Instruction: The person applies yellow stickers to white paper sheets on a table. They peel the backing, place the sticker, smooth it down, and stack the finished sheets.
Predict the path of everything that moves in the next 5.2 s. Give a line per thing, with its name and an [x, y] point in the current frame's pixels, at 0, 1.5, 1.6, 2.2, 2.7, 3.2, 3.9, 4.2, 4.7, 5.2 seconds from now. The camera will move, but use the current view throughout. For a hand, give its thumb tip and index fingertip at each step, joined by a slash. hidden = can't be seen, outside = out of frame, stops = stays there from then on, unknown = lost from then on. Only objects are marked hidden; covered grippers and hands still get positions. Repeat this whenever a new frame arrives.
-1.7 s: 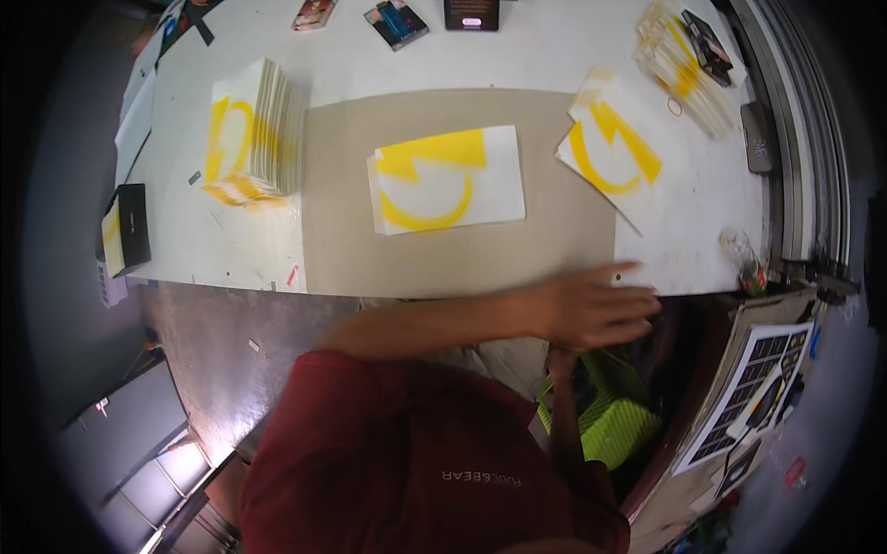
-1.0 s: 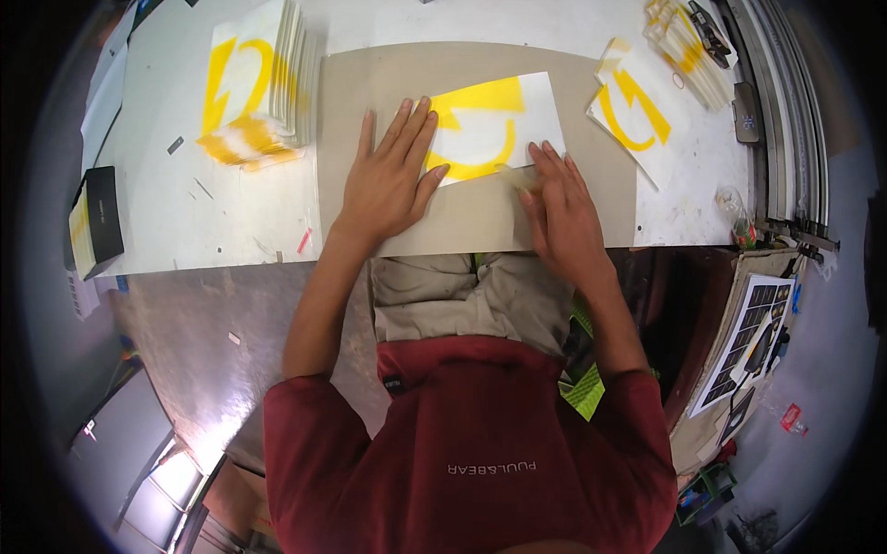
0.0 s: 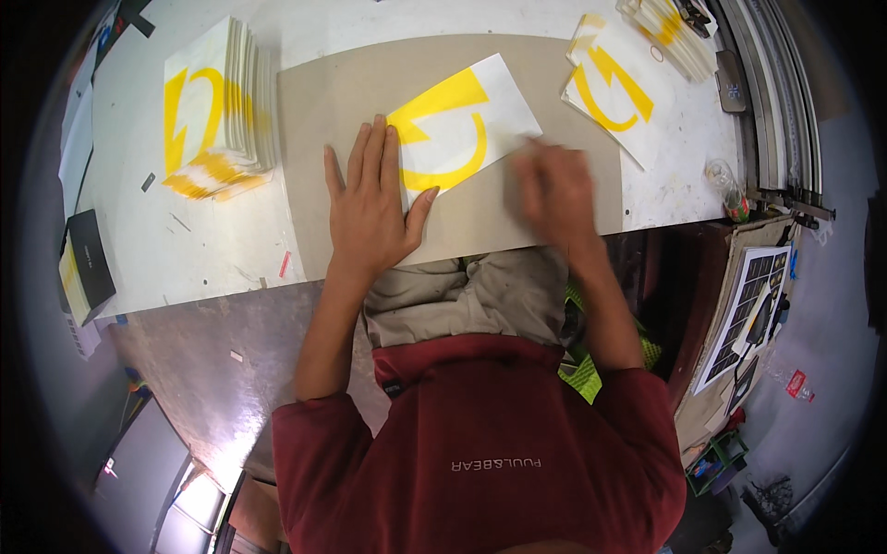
white sheet with yellow lightning logo: [455, 129] [454, 131] [455, 131] [462, 141] [458, 142] [442, 150] [444, 147] [438, 147] stops
translucent yellowish plastic scraper: [517, 144] [546, 61] [479, 93] [453, 92] [479, 156] [473, 225] [547, 176] [520, 217] [513, 214] [539, 200]
left hand: [427, 189]/[390, 128] [441, 193]/[390, 136] [441, 191]/[396, 138] [418, 104]/[419, 66] [443, 145]/[450, 94] [471, 162]/[487, 111] [463, 216]/[486, 126] [459, 207]/[477, 124] unknown
right hand: [522, 164]/[524, 148] [531, 74]/[534, 64] [487, 104]/[484, 91] [476, 104]/[470, 96] [506, 178]/[494, 163] [499, 237]/[487, 228] [560, 189]/[566, 171] [524, 231]/[534, 212] [516, 220]/[524, 201] [546, 211]/[558, 195]

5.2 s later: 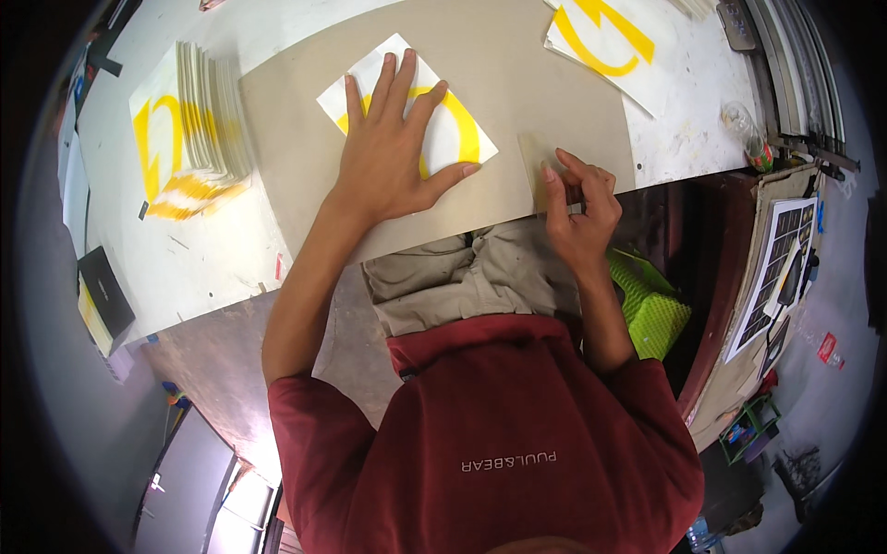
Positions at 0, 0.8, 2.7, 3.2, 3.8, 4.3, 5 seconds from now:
white sheet with yellow lightning logo: [409, 122] [407, 125] hidden [407, 128] [420, 142] [423, 141] [424, 166]
translucent yellowish plastic scraper: [536, 161] [500, 185] [434, 220] [530, 182] [481, 182] [393, 147] [532, 73]
right hand: [546, 172]/[557, 153] [509, 198]/[512, 177] [453, 236]/[447, 214] [529, 184]/[534, 163] [524, 185]/[503, 164] [428, 123]/[403, 117] [539, 77]/[536, 53]

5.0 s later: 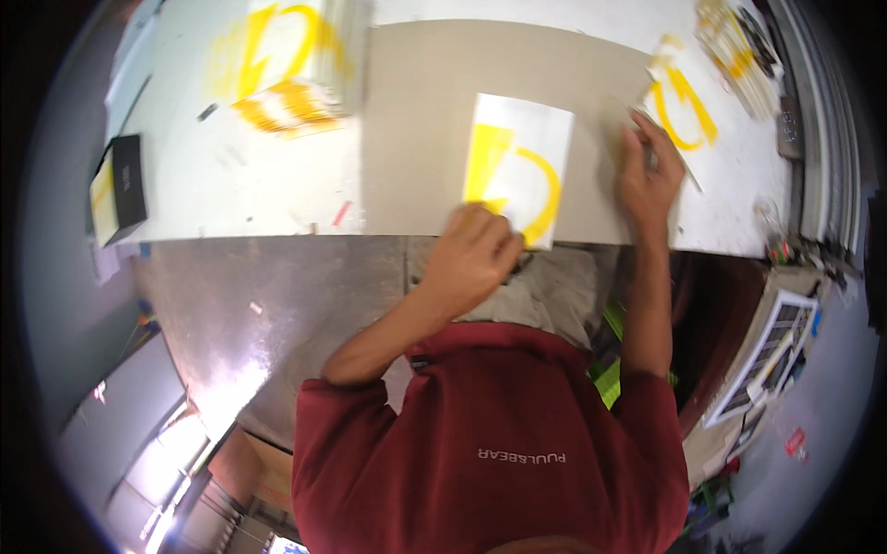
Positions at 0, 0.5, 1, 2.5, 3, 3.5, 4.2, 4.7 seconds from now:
white sheet with yellow lightning logo: [517, 170] [205, 0] [296, 28] [285, 28] stops
white sheet with yellow lightning logo: [686, 108] [686, 108] [686, 108] [551, 190] [554, 218] [547, 185] [557, 149] [553, 155]
translucent yellowish plastic scraper: [626, 127] [641, 136] [658, 172] [679, 199] stops
left hand: [514, 254]/[517, 234] [210, 21]/[204, 20] [298, 105]/[286, 92] [456, 153]/[490, 160] [465, 160]/[498, 187] [417, 137]/[421, 118] [468, 102]/[459, 84] [492, 106]/[482, 95]
right hand: [627, 132]/[632, 113] [641, 141]/[648, 125] [659, 180]/[663, 163] [608, 196]/[609, 191] [610, 237]/[599, 206] [616, 173]/[577, 154] [620, 134]/[580, 121] [616, 131]/[577, 123]

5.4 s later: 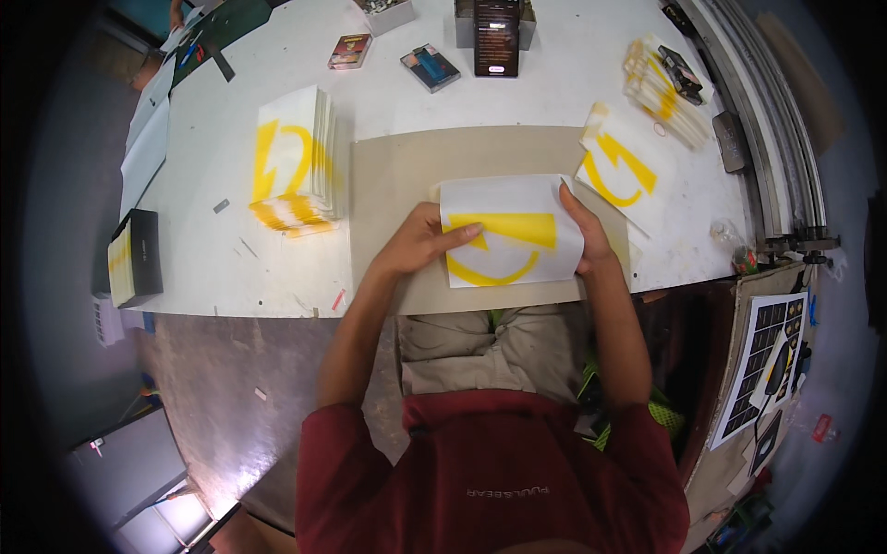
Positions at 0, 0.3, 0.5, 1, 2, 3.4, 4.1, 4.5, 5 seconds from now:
white sheet with yellow lightning logo: [509, 233] [512, 225] [512, 219] [507, 211] [505, 204] [499, 233] [493, 222] [491, 217] [491, 212]
left hand: [474, 230]/[482, 231] [458, 190]/[479, 198] [448, 197]/[469, 205] [466, 237]/[467, 221] [485, 257]/[494, 242] [514, 299]/[514, 265] [502, 274]/[513, 233] [504, 276]/[507, 214] [467, 280]/[468, 182]
right hand: [561, 189]/[525, 191] [574, 193]/[541, 192] [560, 199]/[536, 205] [543, 236]/[537, 216] [538, 266]/[541, 247] [568, 223]/[578, 193] [547, 187]/[541, 152] [529, 263]/[513, 205] [531, 265]/[519, 182]

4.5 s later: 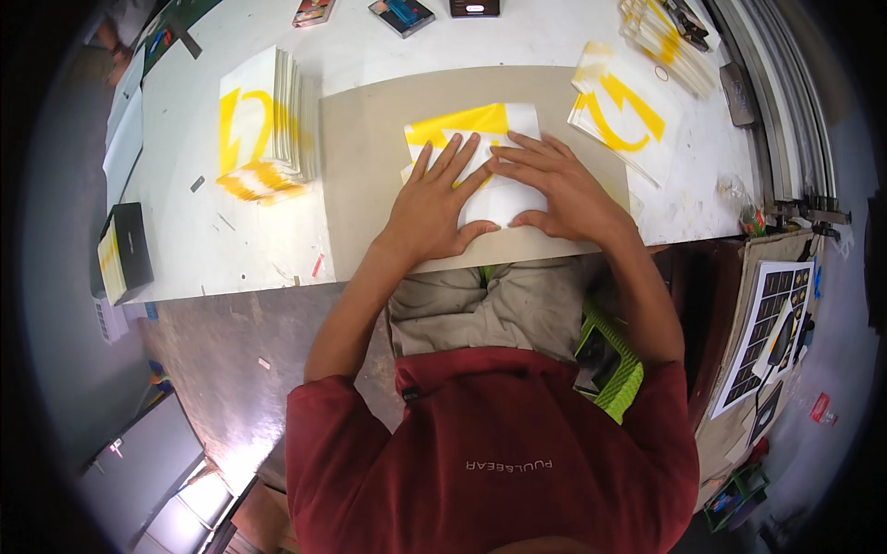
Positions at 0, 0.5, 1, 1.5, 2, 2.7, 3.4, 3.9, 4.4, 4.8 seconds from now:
white sheet with yellow lightning logo: [475, 163] [476, 159] [472, 156] [471, 156] [472, 161] [473, 180] stops
left hand: [493, 228]/[493, 160] [453, 233]/[449, 128] [431, 236]/[432, 122] [430, 237]/[428, 118] [468, 202]/[472, 169] [475, 245]/[472, 213] [477, 244]/[472, 215] [481, 243]/[473, 215] [457, 244]/[445, 211] [452, 239]/[449, 206]
right hand: [520, 213]/[500, 150] [522, 215]/[506, 125] [488, 225]/[456, 129] [466, 192]/[468, 111] [509, 202]/[502, 172] [509, 240]/[507, 215] [511, 238]/[509, 217] [511, 235]/[510, 216] [513, 235]/[510, 216] [501, 228]/[506, 199]

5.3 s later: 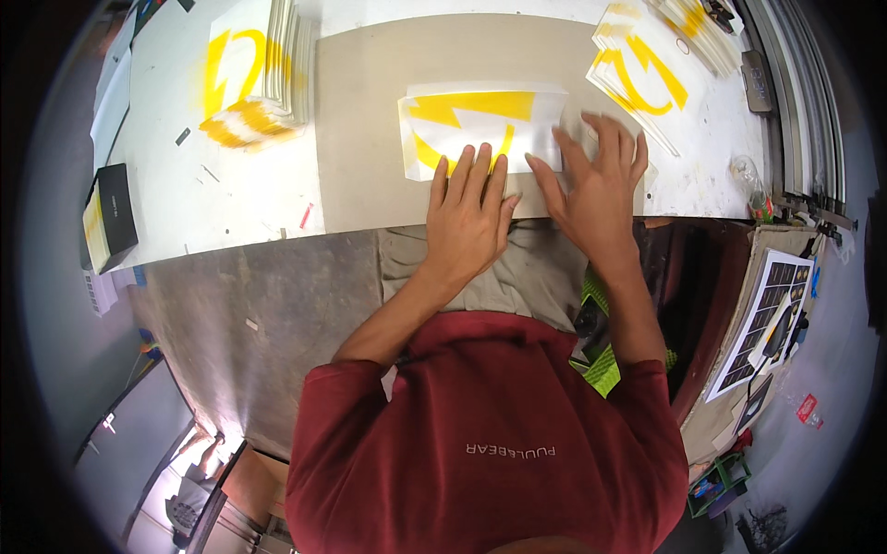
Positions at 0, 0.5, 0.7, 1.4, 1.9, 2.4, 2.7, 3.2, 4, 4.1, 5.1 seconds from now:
white sheet with yellow lightning logo: [481, 133] [481, 131] [480, 132] [499, 131] [485, 127] [485, 124] [482, 125] [497, 138] [492, 138] [480, 125] [477, 116]
translucent yellowish plastic scraper: [624, 152] [624, 152] [624, 152] [624, 152] [633, 170] [594, 150] [555, 83] [580, 117] [490, 236] [506, 220] [584, 162]
left hand: [509, 198]/[504, 160] [492, 166]/[498, 141] [492, 162]/[493, 132] [491, 153]/[447, 87] [499, 156]/[441, 99] [494, 152]/[439, 97] [493, 151]/[441, 95] [503, 143]/[471, 97] [480, 140]/[493, 101] [477, 140]/[487, 98] [482, 190]/[506, 119]
right hand: [540, 155]/[553, 127] [490, 92]/[494, 88] [491, 93]/[497, 91] [536, 132]/[560, 92] [625, 176]/[642, 169] [580, 172]/[586, 150] [534, 115]/[537, 92] [569, 129]/[571, 113] [516, 256]/[506, 247] [537, 239]/[526, 229] [595, 184]/[605, 169]

